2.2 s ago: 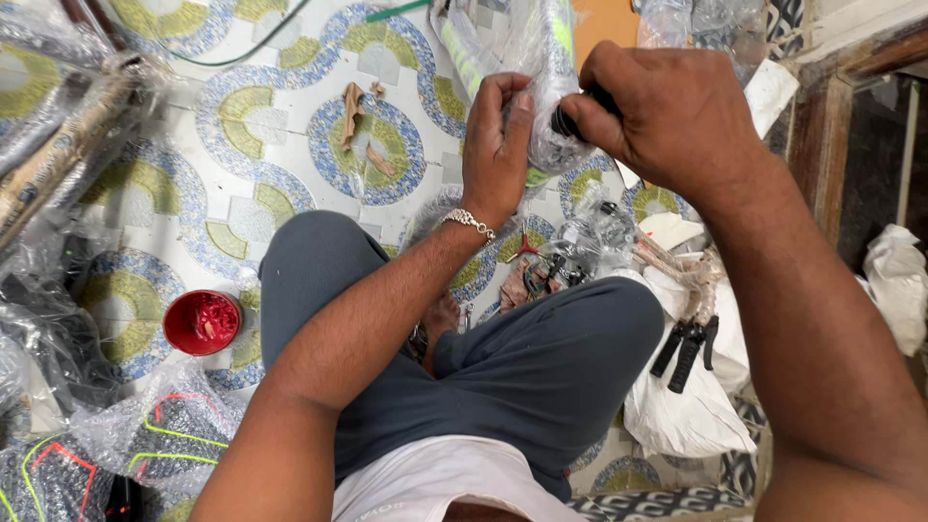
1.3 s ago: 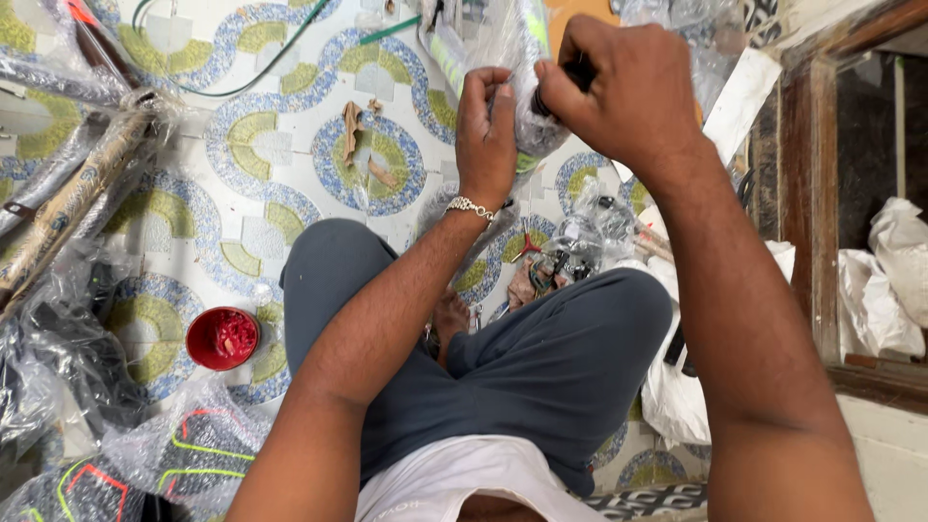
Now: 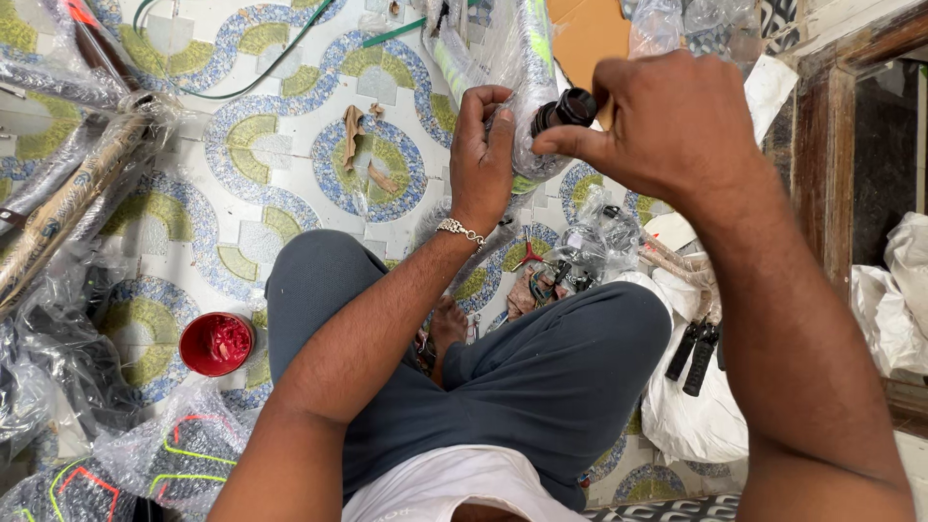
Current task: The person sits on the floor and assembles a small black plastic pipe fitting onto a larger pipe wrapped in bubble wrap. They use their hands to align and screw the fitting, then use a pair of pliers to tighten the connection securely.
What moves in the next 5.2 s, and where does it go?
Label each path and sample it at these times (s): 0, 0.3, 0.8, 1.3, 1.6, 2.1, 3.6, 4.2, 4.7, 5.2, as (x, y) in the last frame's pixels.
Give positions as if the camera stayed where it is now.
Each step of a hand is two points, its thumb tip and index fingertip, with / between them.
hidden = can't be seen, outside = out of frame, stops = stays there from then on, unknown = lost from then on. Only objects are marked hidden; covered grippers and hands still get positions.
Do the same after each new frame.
right hand: (550, 150)/(605, 93) (566, 147)/(560, 95) (608, 72)/(596, 35) (586, 125)/(579, 65) (566, 139)/(574, 89) (547, 143)/(574, 93) (579, 129)/(574, 73) (578, 106)/(611, 86) (558, 155)/(551, 90) (563, 132)/(562, 101)

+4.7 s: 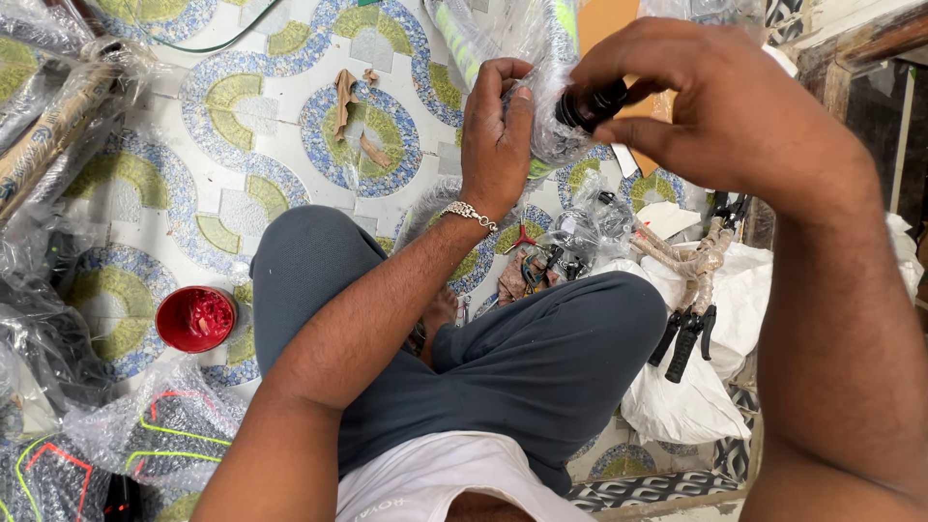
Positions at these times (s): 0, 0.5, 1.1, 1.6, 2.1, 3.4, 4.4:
right hand: (589, 138)/(588, 64) (594, 112)/(594, 79) (584, 129)/(590, 54) (572, 115)/(641, 78) (586, 106)/(604, 71) (615, 130)/(633, 95) (572, 125)/(603, 77)

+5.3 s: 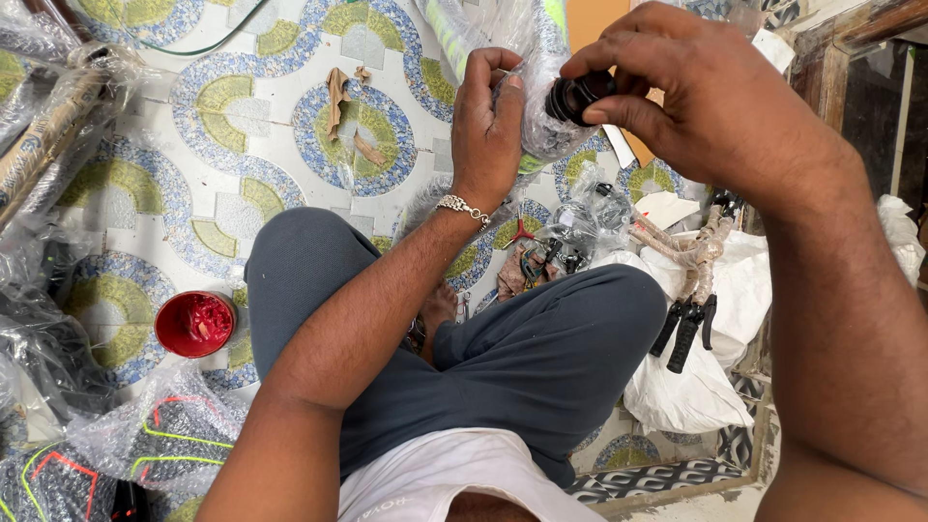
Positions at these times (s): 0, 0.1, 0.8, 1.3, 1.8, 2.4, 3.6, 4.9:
black threaded ring fitting: (586, 93) (582, 91) (569, 92) (569, 87) (573, 80) (584, 45) (579, 44) (574, 72)
bubble-wrapped bicycle frame with neon green marks and fork: (544, 58) (543, 59) (545, 49) (547, 31) (544, 38) outside outside (569, 22)
left hand: (514, 81)/(513, 66) (514, 82)/(514, 67) (520, 79)/(517, 62) (523, 73)/(521, 59) (521, 69)/(517, 57) (520, 47)/(518, 35) (505, 42)/(507, 27) (345, 8)/outside
right hand: (583, 117)/(576, 67) (576, 118)/(581, 68) (562, 109)/(585, 71) (550, 86)/(600, 67) (554, 95)/(603, 73) (566, 57)/(600, 30) (564, 55)/(604, 40) (591, 82)/(552, 48)

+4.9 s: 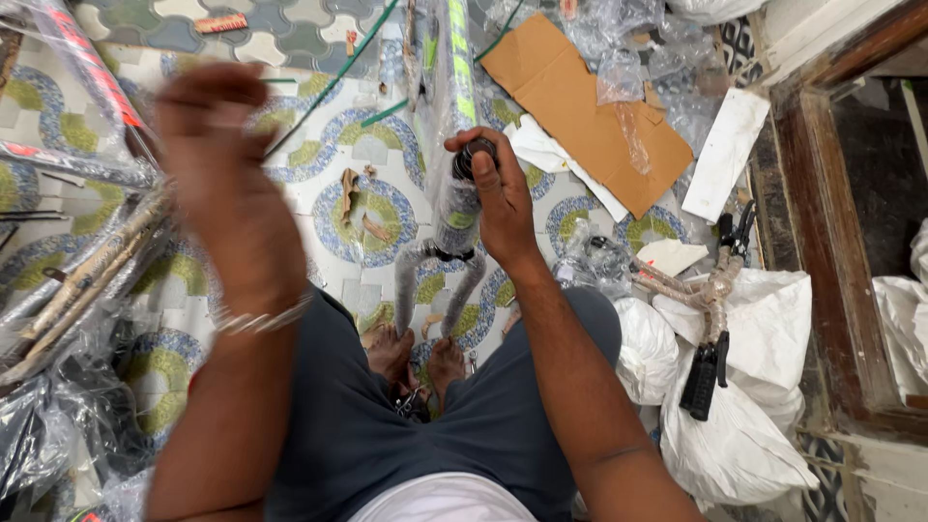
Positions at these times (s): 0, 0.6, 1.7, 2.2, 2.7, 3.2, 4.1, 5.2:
black threaded ring fitting: (476, 157) (481, 157) (476, 149) (482, 142) (490, 140) (501, 75) (482, 159) (481, 167)
bubble-wrapped bicycle frame with neon green marks and fork: (460, 123) (463, 125) (461, 119) (466, 107) (476, 102) (486, 37) (464, 108) (460, 123)
left hand: (268, 146)/(257, 117) (325, 285)/(326, 266) (415, 324)/(402, 318) (423, 318)/(401, 309) (423, 322)/(411, 317) (419, 356)/(409, 351) (497, 235)/(455, 142) (488, 236)/(442, 141)
right hand: (484, 161)/(460, 143) (489, 153)/(467, 141) (484, 150)/(463, 135) (490, 142)/(468, 128) (500, 140)/(475, 126) (513, 79)/(485, 61) (463, 178)/(452, 168) (448, 162)/(453, 153)

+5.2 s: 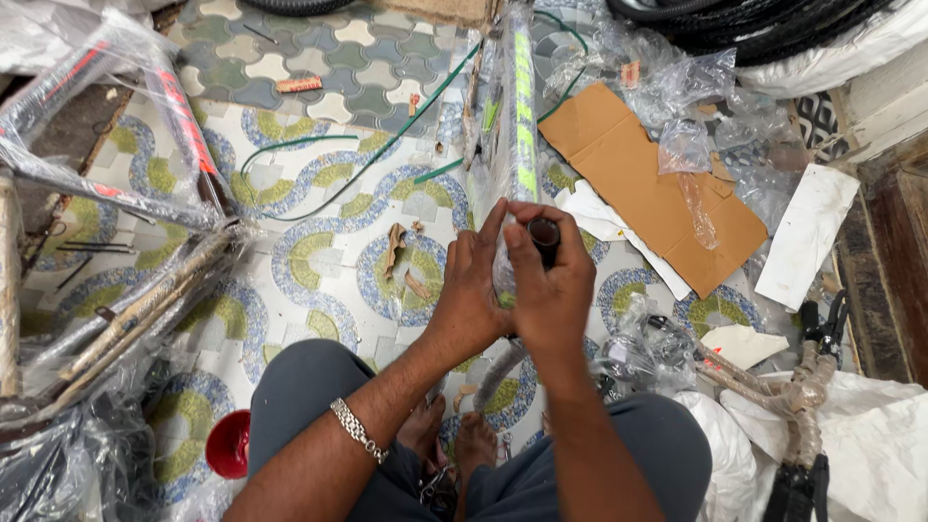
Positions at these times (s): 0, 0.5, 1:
right hand: (502, 230)/(508, 220) (529, 249)/(529, 214) (514, 243)/(512, 216)

